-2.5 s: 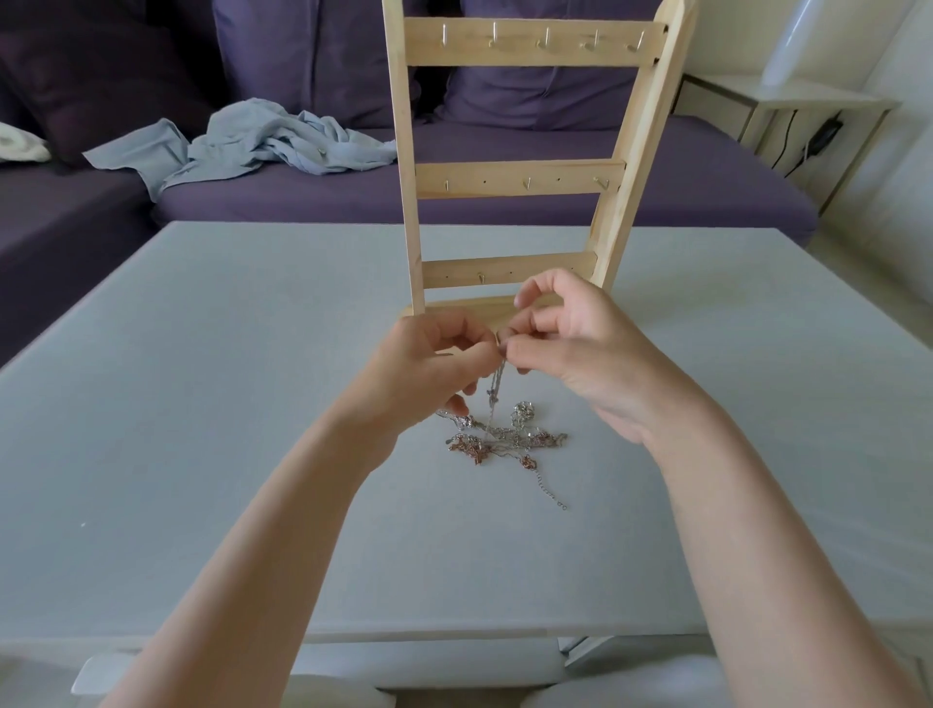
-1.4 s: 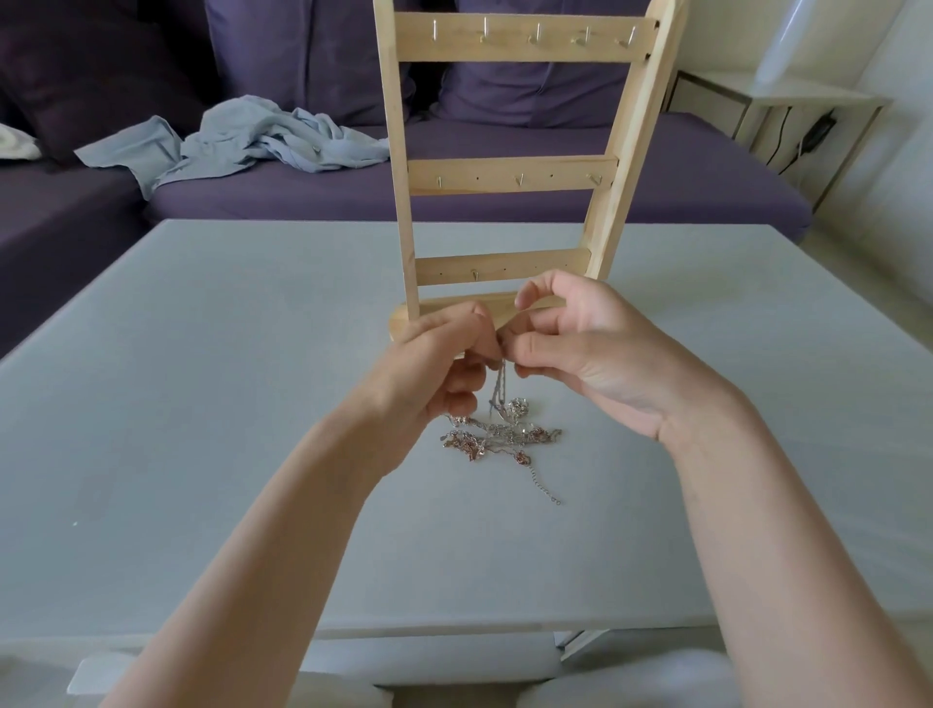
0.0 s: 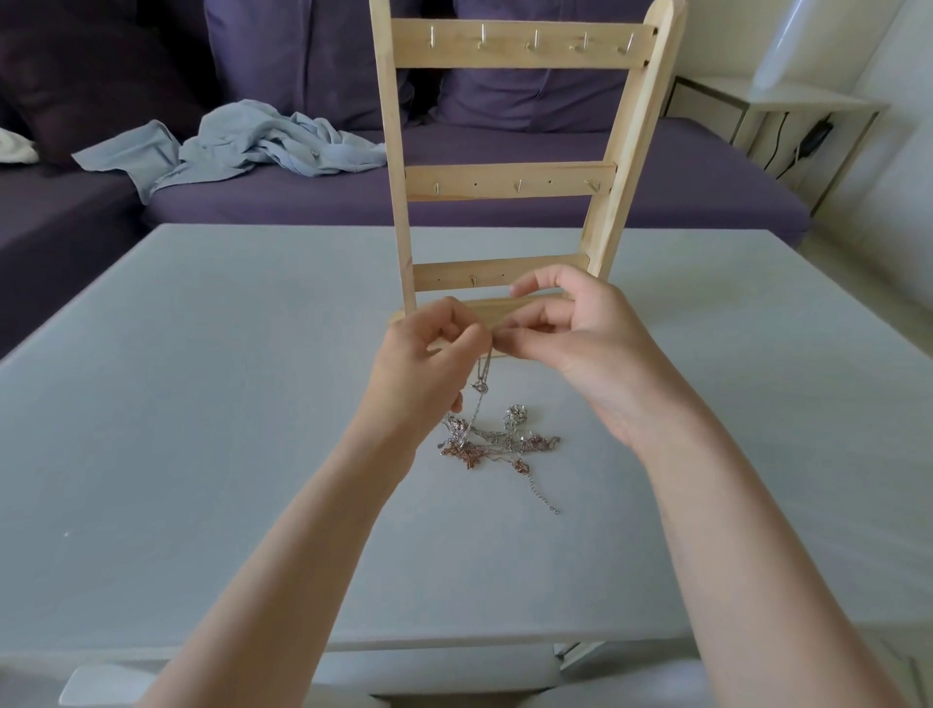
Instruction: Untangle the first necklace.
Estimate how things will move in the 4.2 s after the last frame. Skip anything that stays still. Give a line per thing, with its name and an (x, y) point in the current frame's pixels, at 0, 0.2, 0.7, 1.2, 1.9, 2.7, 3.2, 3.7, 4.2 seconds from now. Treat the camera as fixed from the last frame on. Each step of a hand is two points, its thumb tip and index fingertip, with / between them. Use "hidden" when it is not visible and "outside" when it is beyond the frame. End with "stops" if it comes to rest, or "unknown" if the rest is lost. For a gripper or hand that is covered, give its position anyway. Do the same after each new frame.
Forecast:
thin silver chain necklace with pendant: (483, 371) (498, 375) (507, 377) (504, 373) (496, 379) (487, 387) (486, 372) (500, 376) (499, 362)
left hand: (474, 335)/(484, 350) (495, 343)/(499, 360) (503, 345)/(500, 366) (499, 347)/(506, 361) (487, 354)/(496, 366) (492, 364)/(482, 374) (482, 344)/(488, 333) (489, 367)/(502, 370) (487, 346)/(483, 356)
right hand: (481, 334)/(503, 291) (499, 335)/(517, 290) (505, 349)/(522, 309) (500, 340)/(527, 305) (489, 351)/(507, 304) (484, 338)/(504, 318) (506, 321)/(514, 298) (514, 329)/(526, 303) (512, 317)/(531, 293)

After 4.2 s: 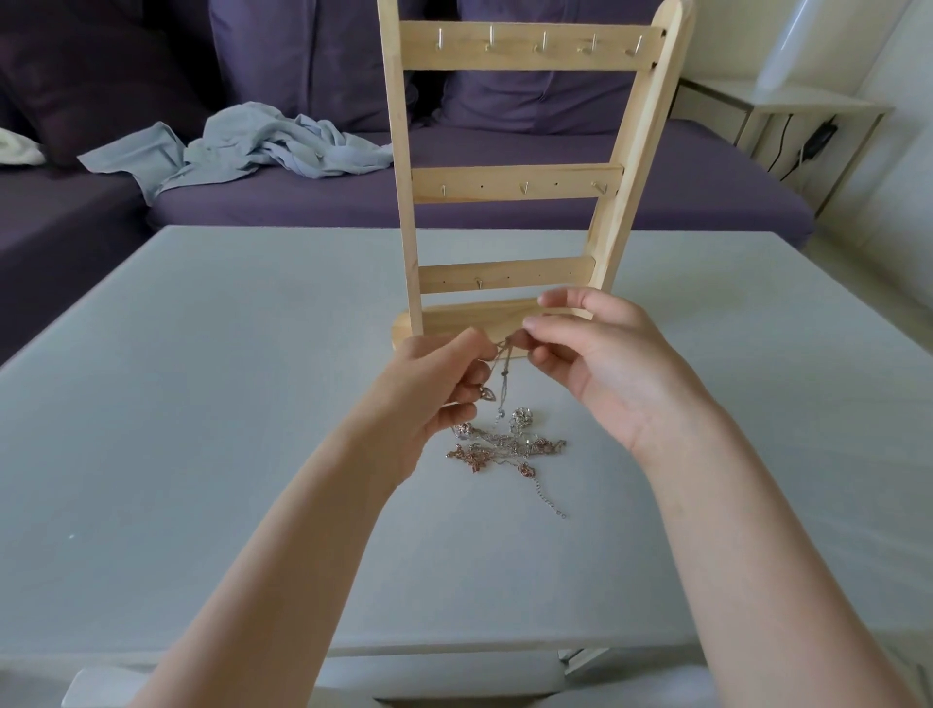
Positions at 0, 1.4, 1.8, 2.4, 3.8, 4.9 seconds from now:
thin silver chain necklace with pendant: (506, 365) (509, 375) (509, 355) (504, 364) (502, 386) (510, 363)
left hand: (494, 349)/(489, 359) (469, 325)/(484, 343) (488, 329)/(502, 331) (501, 343)/(498, 355) (500, 369)/(494, 384) (499, 360)/(509, 355)
right hand: (519, 320)/(538, 295) (509, 356)/(508, 348) (526, 326)/(527, 314) (530, 323)/(528, 306) (484, 385)/(485, 381) (514, 341)/(508, 334)

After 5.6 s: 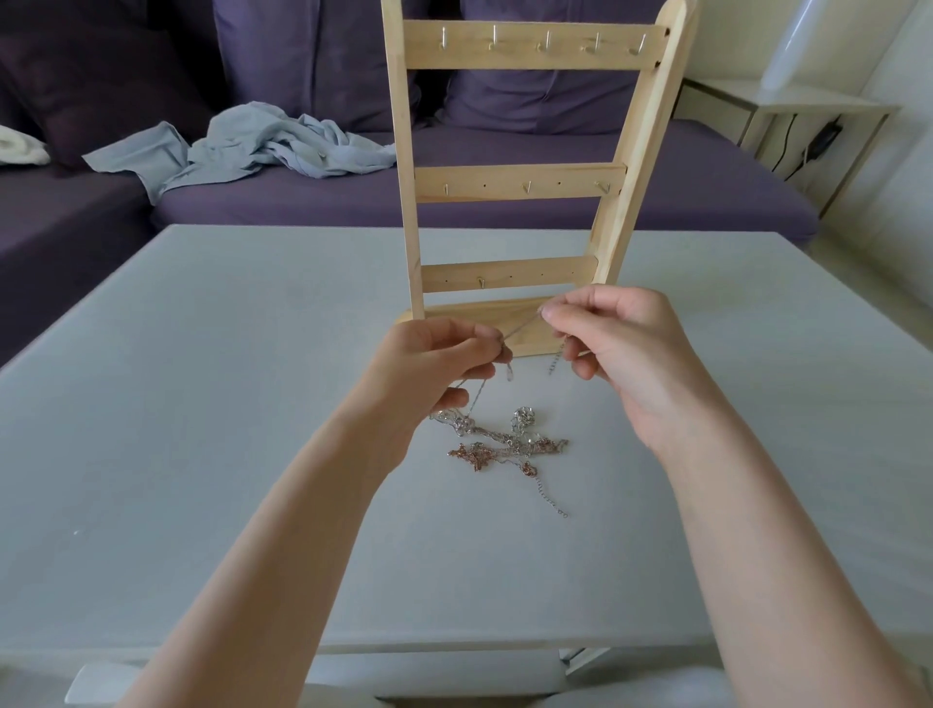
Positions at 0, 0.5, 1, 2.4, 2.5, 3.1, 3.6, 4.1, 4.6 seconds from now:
thin silver chain necklace with pendant: (510, 340) (504, 367) (507, 378) (490, 384) (480, 382) (502, 378) (508, 375) (506, 378) (513, 393)
left hand: (500, 339)/(503, 340) (503, 346)/(506, 335) (495, 354)/(511, 347) (482, 347)/(482, 354) (478, 341)/(475, 346) (480, 333)/(480, 329) (494, 344)/(501, 334) (501, 345)/(494, 330) (510, 388)/(514, 383)
right hand: (542, 314)/(538, 318) (499, 335)/(507, 340) (506, 348)/(512, 356) (501, 361)/(507, 363) (493, 359)/(497, 348) (495, 346)/(504, 329) (512, 336)/(507, 329) (499, 349)/(505, 353) (499, 373)/(526, 395)

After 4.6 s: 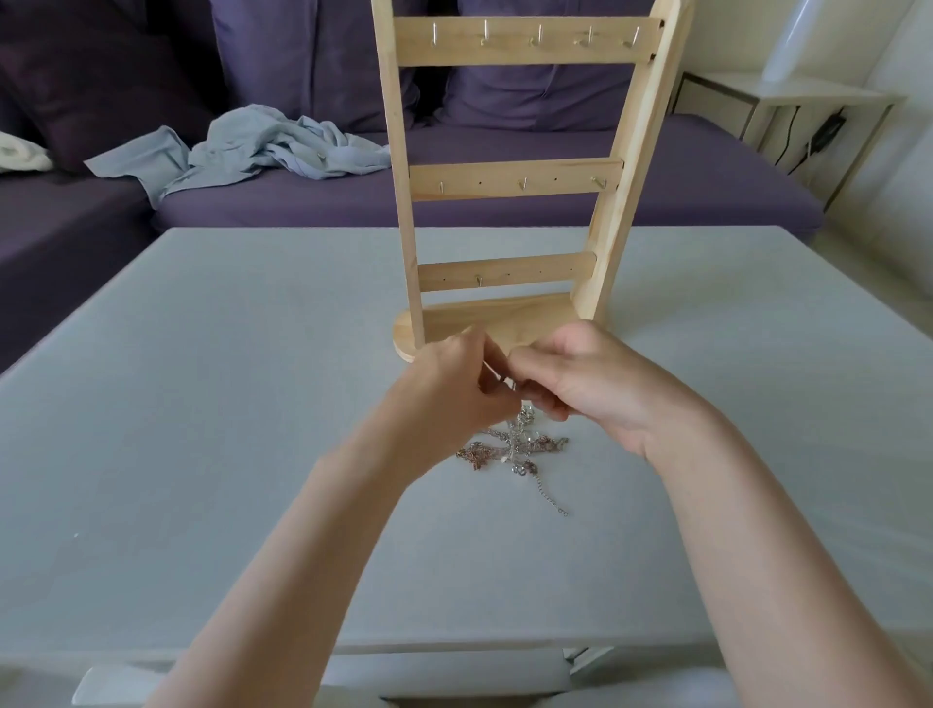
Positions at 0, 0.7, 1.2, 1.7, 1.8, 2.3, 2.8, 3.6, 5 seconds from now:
thin silver chain necklace with pendant: (510, 391) (516, 351) (506, 363) (504, 341) (507, 338) (502, 376) (502, 379) (498, 375) (493, 392)
left hand: (507, 387)/(511, 381) (487, 358)/(505, 357) (449, 332)/(466, 331) (462, 331)/(478, 340) (463, 331)/(482, 344) (503, 354)/(500, 356) (487, 348)/(486, 348) (493, 342)/(508, 366) (496, 368)/(492, 369)
right hand: (495, 371)/(522, 393) (552, 305)/(553, 311) (527, 331)/(537, 337) (528, 341)/(526, 347) (534, 336)/(534, 343) (506, 345)/(499, 358) (506, 363)/(481, 355) (497, 336)/(495, 311) (495, 360)/(498, 320)

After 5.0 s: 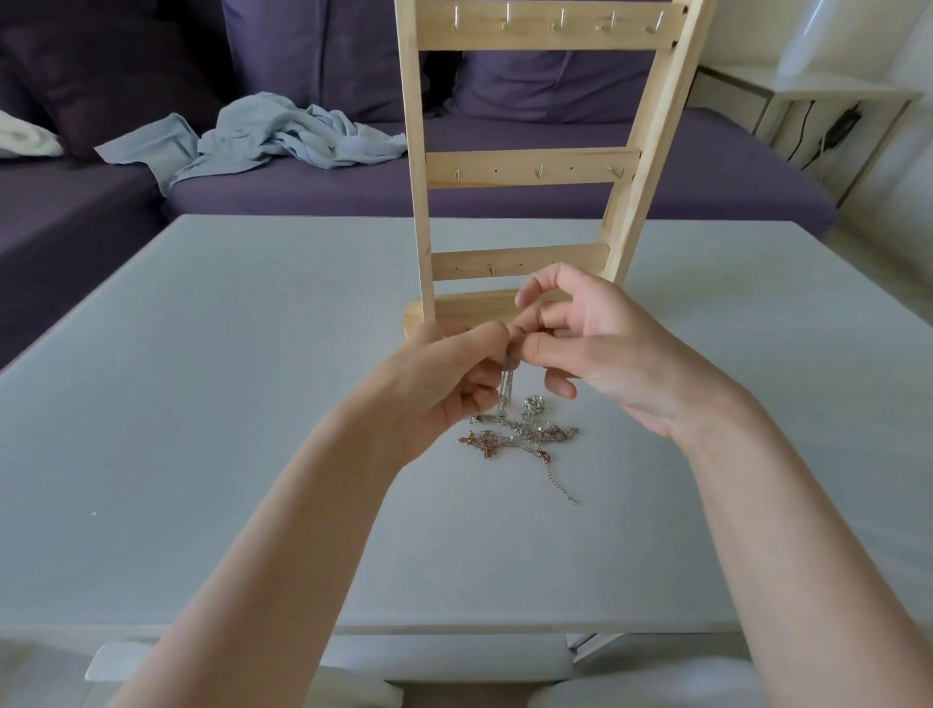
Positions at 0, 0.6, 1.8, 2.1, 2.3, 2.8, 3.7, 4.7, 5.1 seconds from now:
thin silver chain necklace with pendant: (507, 378) (504, 370) (510, 375) (527, 363) stops
left hand: (510, 355)/(507, 356) (502, 349)/(494, 344) (500, 348)/(492, 352) (514, 330)/(512, 322) (532, 337)/(524, 313) (532, 332)/(509, 319) (538, 334)/(516, 315) (543, 338)/(505, 314) (524, 335)/(490, 316)
right hand: (510, 347)/(514, 306) (515, 328)/(523, 300) (508, 354)/(514, 306) (531, 332)/(540, 293) (536, 339)/(543, 299) (531, 333)/(539, 295) (523, 338)/(535, 286) (524, 339)/(540, 292) (520, 335)/(536, 302)

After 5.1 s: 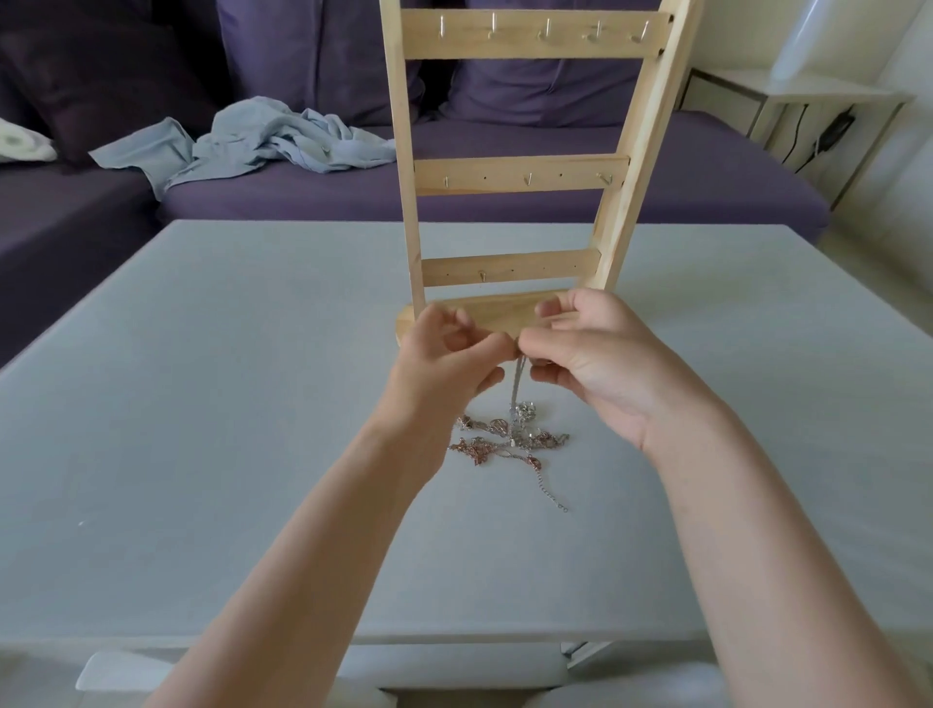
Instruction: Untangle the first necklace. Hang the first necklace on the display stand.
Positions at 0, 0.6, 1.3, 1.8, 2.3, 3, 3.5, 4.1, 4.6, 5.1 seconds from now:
thin silver chain necklace with pendant: (518, 377) (505, 378) (520, 378) (523, 351) (512, 358) (514, 371) (519, 380) (555, 367) (495, 349) (444, 282)
left hand: (512, 343)/(478, 325) (501, 332)/(467, 320) (515, 338)/(487, 322) (490, 328)/(490, 322) (474, 321)/(469, 320) (460, 338)/(472, 341) (387, 269)/(479, 311) (490, 309)/(546, 366) (479, 302)/(500, 289) (379, 329)/(404, 329)
right hand: (508, 343)/(524, 310) (497, 352)/(508, 310) (509, 358)/(521, 313) (558, 307)/(580, 284) (548, 328)/(553, 300) (588, 304)/(582, 300) (570, 329)/(560, 271) (580, 312)/(574, 243) (470, 346)/(466, 358) (431, 256)/(419, 280)

